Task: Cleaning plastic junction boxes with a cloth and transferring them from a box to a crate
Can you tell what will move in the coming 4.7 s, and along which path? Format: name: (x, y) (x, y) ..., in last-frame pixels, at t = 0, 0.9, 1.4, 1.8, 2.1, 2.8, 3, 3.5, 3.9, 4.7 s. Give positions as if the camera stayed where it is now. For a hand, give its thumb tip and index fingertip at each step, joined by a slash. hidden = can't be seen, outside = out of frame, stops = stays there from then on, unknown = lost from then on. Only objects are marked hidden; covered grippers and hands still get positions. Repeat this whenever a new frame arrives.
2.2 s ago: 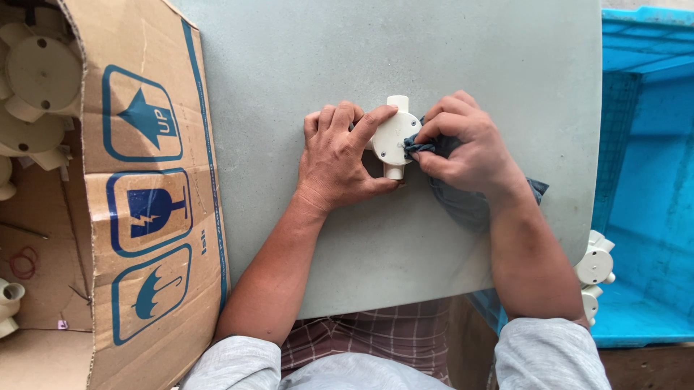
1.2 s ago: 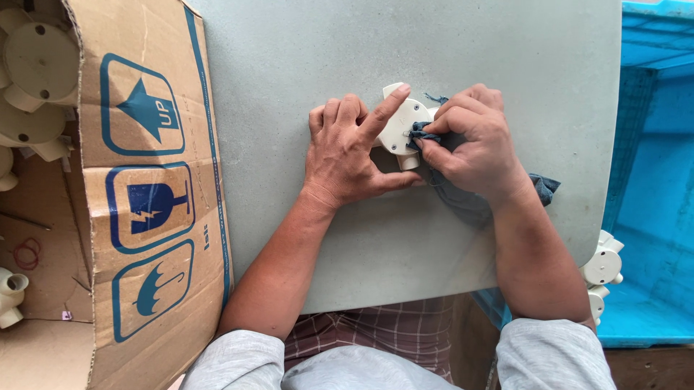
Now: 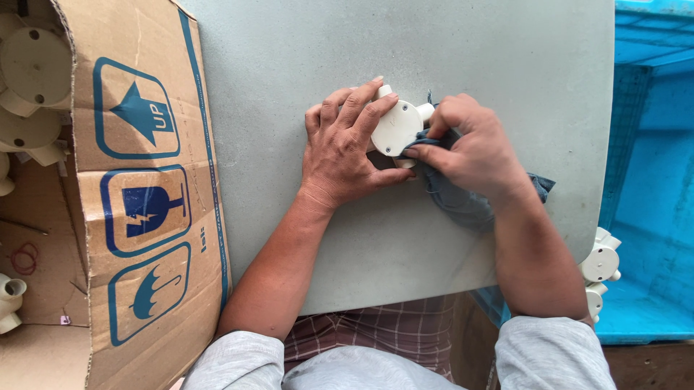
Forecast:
dark blue cloth: (471, 185) (467, 179) (471, 184) (468, 180) (467, 175) (468, 175) (469, 174) (467, 173) (465, 172) (469, 184)
left hand: (405, 173)/(394, 100) (404, 173)/(394, 99) (407, 169)/(395, 99) (404, 172)/(395, 102) (402, 177)/(397, 104) (400, 183)/(392, 89) stops
right hand: (410, 152)/(429, 144) (415, 125)/(441, 125) (394, 145)/(426, 147) (403, 140)/(438, 139) (411, 110)/(443, 121) (406, 111)/(440, 124) (395, 108)/(431, 125) (387, 112)/(423, 129) (392, 108)/(430, 127) (386, 148)/(424, 147)

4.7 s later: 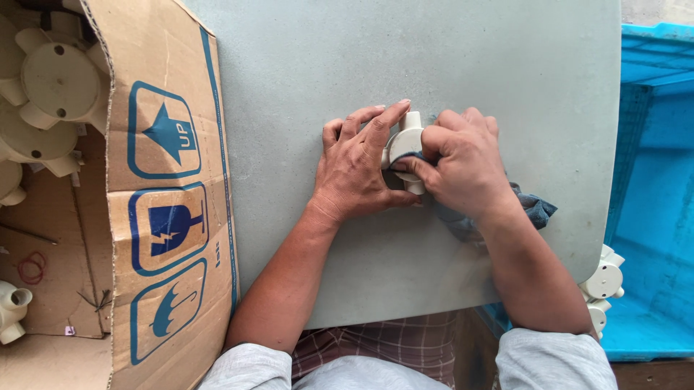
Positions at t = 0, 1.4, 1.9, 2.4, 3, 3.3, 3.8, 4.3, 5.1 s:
white round plastic junction box: (412, 154) (415, 153) (411, 156) (413, 155) (414, 154) (414, 154) (412, 155) (410, 150) (404, 141)
left hand: (410, 200)/(404, 102) (416, 201)/(406, 103) (412, 202)/(404, 99) (412, 201)/(405, 101) (421, 203)/(420, 126) (420, 202)/(421, 126) (417, 199)/(415, 128) (422, 195)/(405, 110) (423, 185)/(405, 111)
right hand: (397, 164)/(434, 164) (428, 168)/(460, 167) (394, 139)/(432, 158) (405, 132)/(443, 149) (413, 171)/(452, 171) (410, 175)/(448, 172) (424, 125)/(460, 143) (413, 139)/(452, 156) (416, 139)/(435, 137)

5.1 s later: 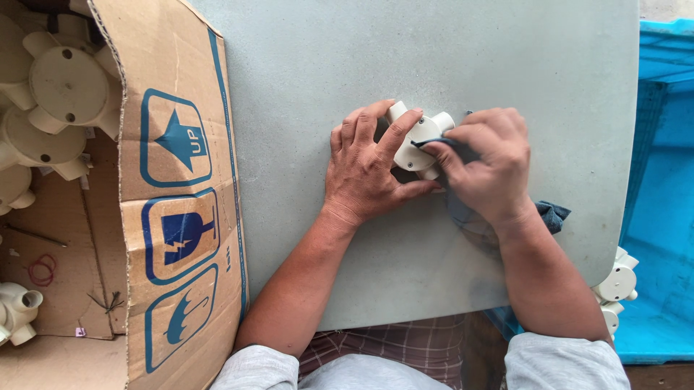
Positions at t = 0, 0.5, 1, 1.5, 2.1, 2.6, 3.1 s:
white round plastic junction box: (414, 143) (413, 136) (410, 127) (410, 120) (406, 122) (408, 120) (401, 127)
left hand: (434, 188)/(417, 113) (416, 170)/(414, 108) (408, 178)/(408, 103) (412, 168)/(398, 95) (414, 168)/(399, 93) (413, 160)/(411, 107) (407, 162)/(405, 116)
right hand: (428, 141)/(447, 139) (461, 125)/(460, 118) (439, 139)/(440, 131) (435, 149)/(429, 143) (437, 157)/(432, 152) (434, 161)/(428, 154) (438, 160)/(427, 157)

